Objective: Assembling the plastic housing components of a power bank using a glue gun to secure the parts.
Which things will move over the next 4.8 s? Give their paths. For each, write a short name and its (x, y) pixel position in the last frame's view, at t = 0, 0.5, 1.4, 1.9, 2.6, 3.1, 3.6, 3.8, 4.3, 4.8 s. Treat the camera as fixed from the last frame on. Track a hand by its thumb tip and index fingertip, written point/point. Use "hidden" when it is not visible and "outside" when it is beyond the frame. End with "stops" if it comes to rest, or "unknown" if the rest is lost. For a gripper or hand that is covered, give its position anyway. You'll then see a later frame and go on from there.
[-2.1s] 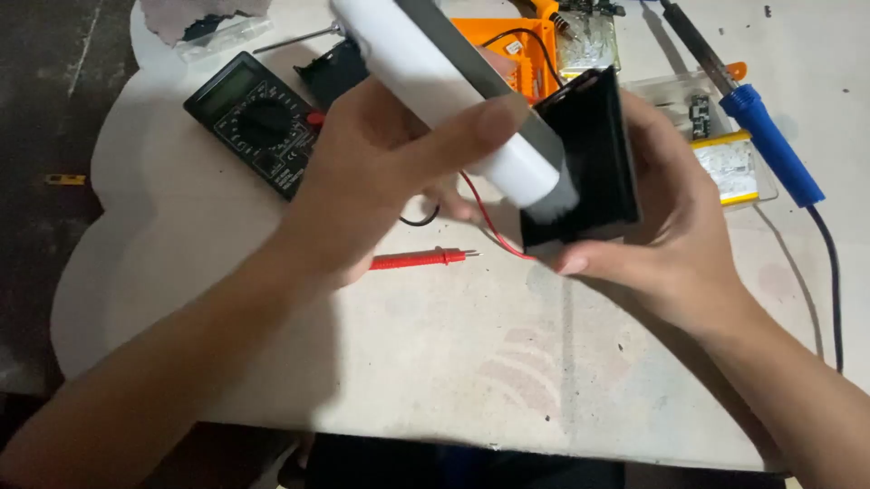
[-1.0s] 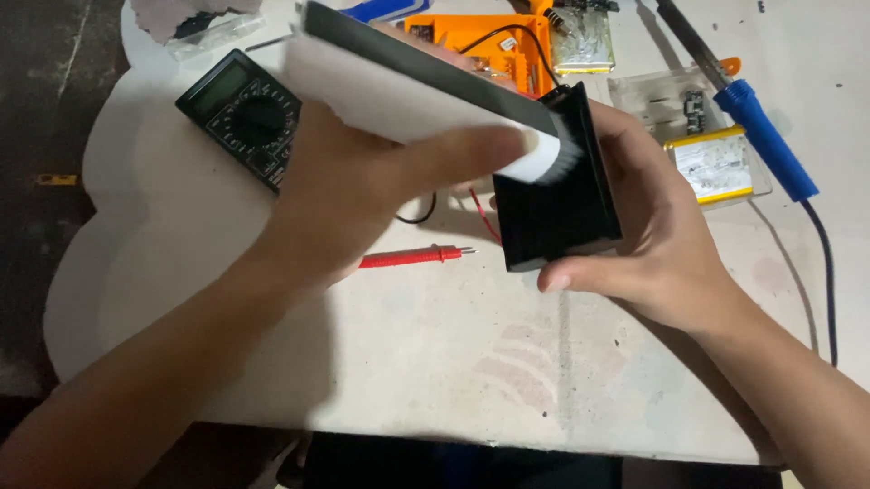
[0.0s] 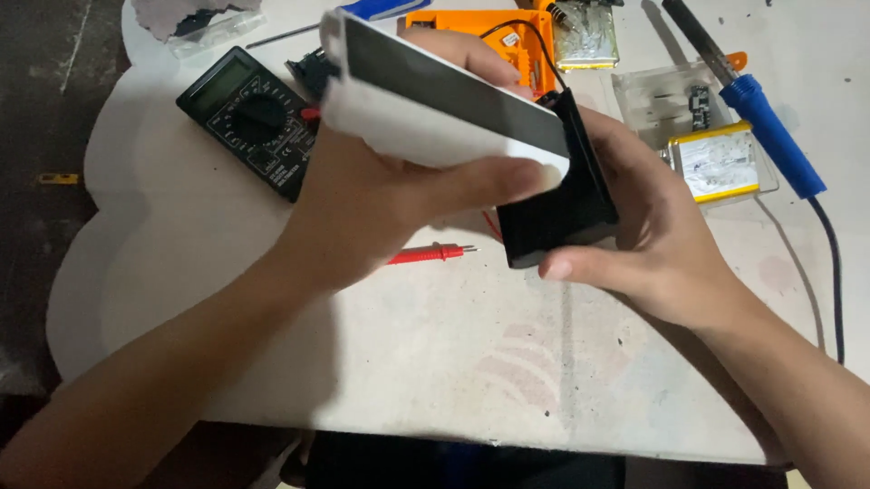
white and grey cleaning brush: (442, 106) (442, 92) (441, 107) (440, 101) (454, 118) (461, 137) (462, 132) (476, 157) (449, 123) (454, 134)
black plastic power bank housing shell: (560, 187) (577, 163) (594, 156) (580, 168) (576, 168) (619, 178) (628, 182) (631, 173) (604, 179) (589, 176)
left hand: (535, 179)/(503, 88) (534, 155)/(497, 79) (522, 163)/(512, 85) (519, 167)/(514, 83) (537, 200)/(525, 100) (543, 237)/(542, 95) (536, 232)/(581, 107) (556, 259)/(574, 130) (539, 198)/(545, 104) (553, 210)/(551, 121)
right hand: (548, 267)/(547, 111) (564, 247)/(573, 93) (575, 250)/(578, 93) (566, 263)/(565, 104) (558, 253)/(557, 102) (666, 180)/(529, 197) (683, 189)/(529, 173) (692, 166)/(546, 130) (658, 186)/(535, 213) (585, 266)/(542, 102)

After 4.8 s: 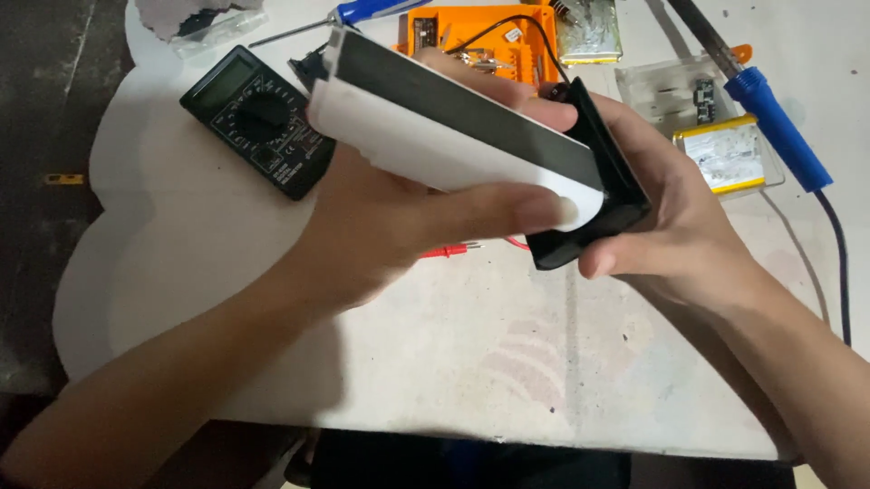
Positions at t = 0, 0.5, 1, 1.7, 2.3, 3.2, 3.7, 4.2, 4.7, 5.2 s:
white and grey cleaning brush: (455, 133) (445, 107) (457, 128) (443, 97) (449, 100) (452, 107) (442, 106) (443, 111) (472, 129) (447, 104)
black plastic power bank housing shell: (591, 174) (570, 169) (578, 174) (559, 177) (556, 181) (566, 160) (580, 161) (576, 155) (563, 154) (568, 155)
left hand: (556, 209)/(553, 119) (539, 160)/(513, 80) (547, 206)/(526, 90) (533, 162)/(502, 80) (537, 175)/(499, 80) (542, 187)/(521, 86) (536, 193)/(517, 88) (536, 190)/(516, 105) (541, 185)/(503, 96) (538, 177)/(510, 110)
right hand: (588, 264)/(544, 100) (564, 250)/(552, 95) (570, 265)/(550, 104) (559, 263)/(550, 97) (552, 267)/(546, 95) (551, 260)/(560, 83) (569, 260)/(574, 79) (564, 252)/(572, 80) (548, 254)/(573, 75) (560, 256)/(571, 80)

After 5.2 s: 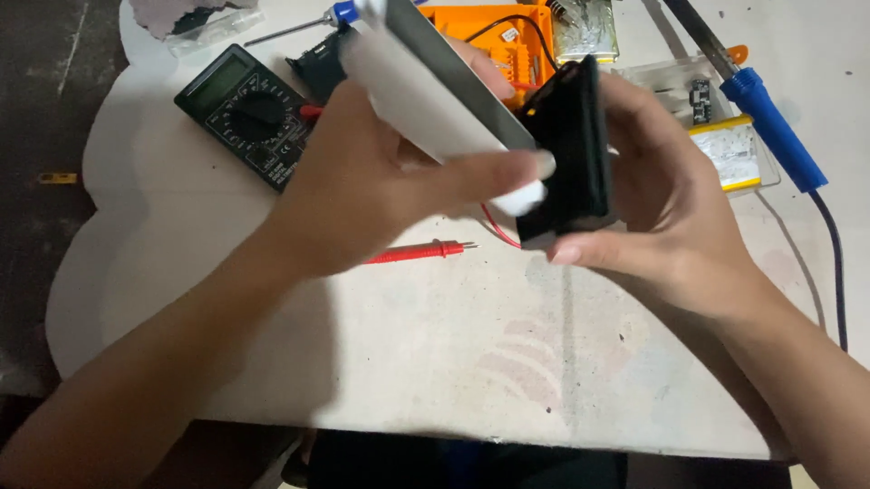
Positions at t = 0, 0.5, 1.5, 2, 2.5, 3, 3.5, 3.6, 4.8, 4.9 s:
white and grey cleaning brush: (442, 103) (456, 117) (457, 125) (440, 104) (439, 90) (443, 104) (486, 153) (431, 71) (439, 91) (438, 92)
black plastic power bank housing shell: (564, 155) (570, 154) (572, 192) (557, 195) (566, 170) (573, 161) (566, 152) (558, 162) (527, 198) (531, 194)
left hand: (533, 177)/(506, 109) (538, 155)/(522, 143) (551, 209)/(520, 94) (544, 172)/(500, 78) (537, 151)/(509, 85) (538, 183)/(505, 99) (539, 253)/(535, 138) (517, 150)/(494, 59) (474, 87)/(486, 51) (472, 87)/(490, 59)
right hand: (556, 257)/(567, 80) (514, 270)/(587, 75) (570, 272)/(546, 115) (558, 277)/(549, 102) (557, 260)/(580, 79) (557, 254)/(574, 81) (540, 252)/(579, 71) (536, 251)/(583, 64) (573, 214)/(588, 57) (580, 204)/(598, 33)

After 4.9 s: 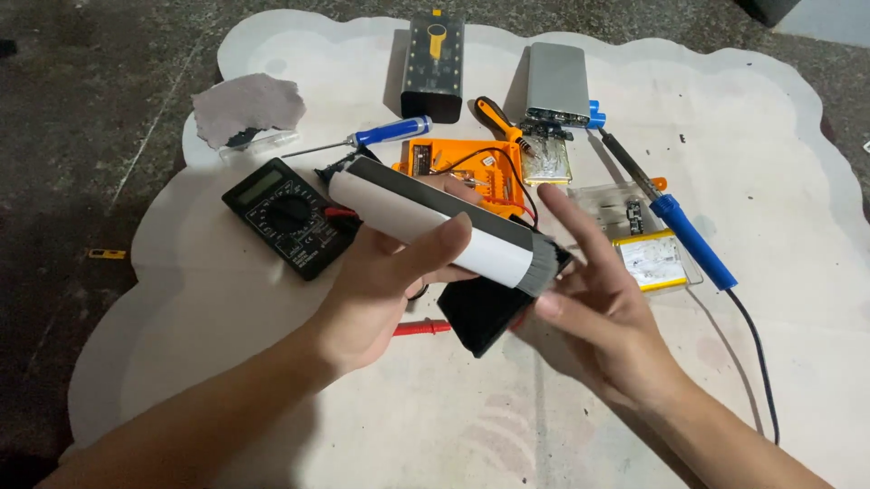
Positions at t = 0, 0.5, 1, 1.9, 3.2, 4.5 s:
black plastic power bank housing shell: (500, 296) (508, 282) (508, 284) (509, 279) (503, 283) (502, 282)
left hand: (459, 229)/(472, 200) (463, 224)/(455, 201) (486, 262)/(461, 214) (491, 279)/(489, 220) (498, 281)/(483, 220) (490, 274)/(484, 211)
right hand: (535, 306)/(545, 186) (532, 306)/(538, 205) (520, 321)/(526, 213) (519, 319)/(526, 212) (517, 319)/(526, 217) (523, 314)/(532, 215)

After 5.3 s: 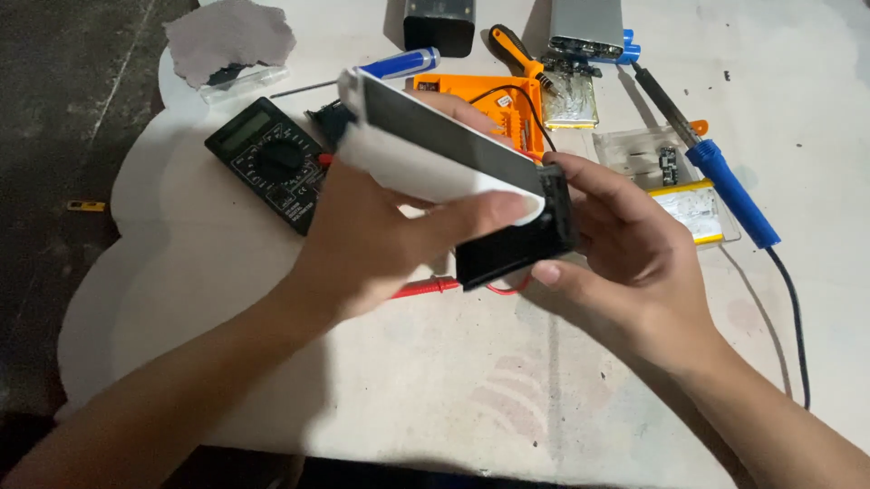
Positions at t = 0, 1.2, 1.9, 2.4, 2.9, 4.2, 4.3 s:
white and grey cleaning brush: (442, 152) (444, 150) (428, 135) (411, 131) (454, 164) (446, 164) (422, 141)
black plastic power bank housing shell: (517, 234) (516, 231) (534, 212) (559, 199) (606, 229) (584, 221) (560, 233)
left hand: (516, 210)/(485, 139) (516, 212)/(496, 142) (503, 175)/(467, 124) (418, 119)/(451, 89) (469, 165)/(495, 120) (514, 206)/(503, 120) (492, 157)/(461, 100)
right hand: (541, 274)/(557, 161) (537, 264)/(546, 162) (602, 223)/(548, 151) (584, 226)/(548, 145) (772, 176)/(504, 177) (575, 276)/(538, 160) (570, 304)/(535, 161)

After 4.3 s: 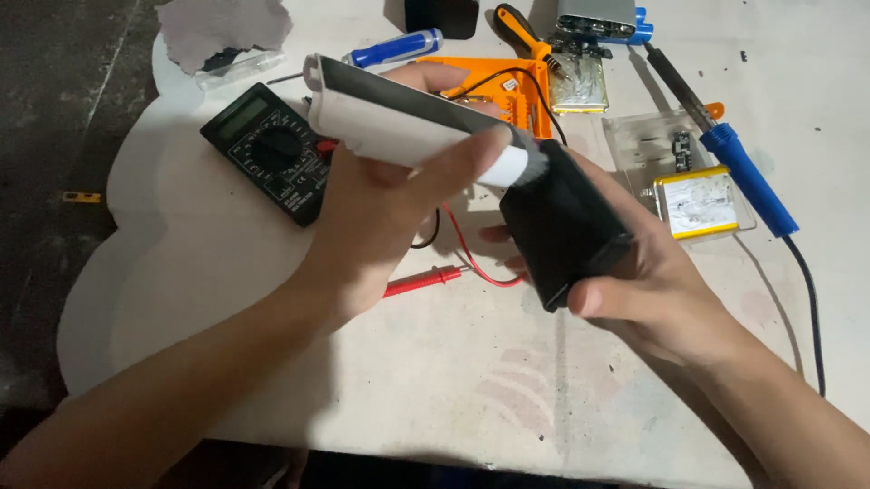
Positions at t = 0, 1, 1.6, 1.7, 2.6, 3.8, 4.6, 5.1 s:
white and grey cleaning brush: (419, 128) (411, 114) (431, 124) (416, 112) (455, 162) (437, 156) (420, 145) (412, 120)
black plastic power bank housing shell: (564, 224) (538, 231) (556, 230) (553, 229) (609, 205) (611, 201) (622, 207) (567, 237)
left hand: (492, 145)/(461, 84) (497, 160)/(466, 114) (511, 179)/(487, 118) (486, 130)/(476, 105) (527, 235)/(525, 163) (510, 205)/(513, 138) (479, 172)/(488, 107) (510, 177)/(493, 117)
right hand: (575, 299)/(538, 149) (523, 318)/(532, 152) (542, 303)/(540, 152) (540, 318)/(548, 148) (587, 287)/(580, 135) (592, 281)/(585, 133) (584, 324)/(609, 142) (563, 329)/(545, 153)

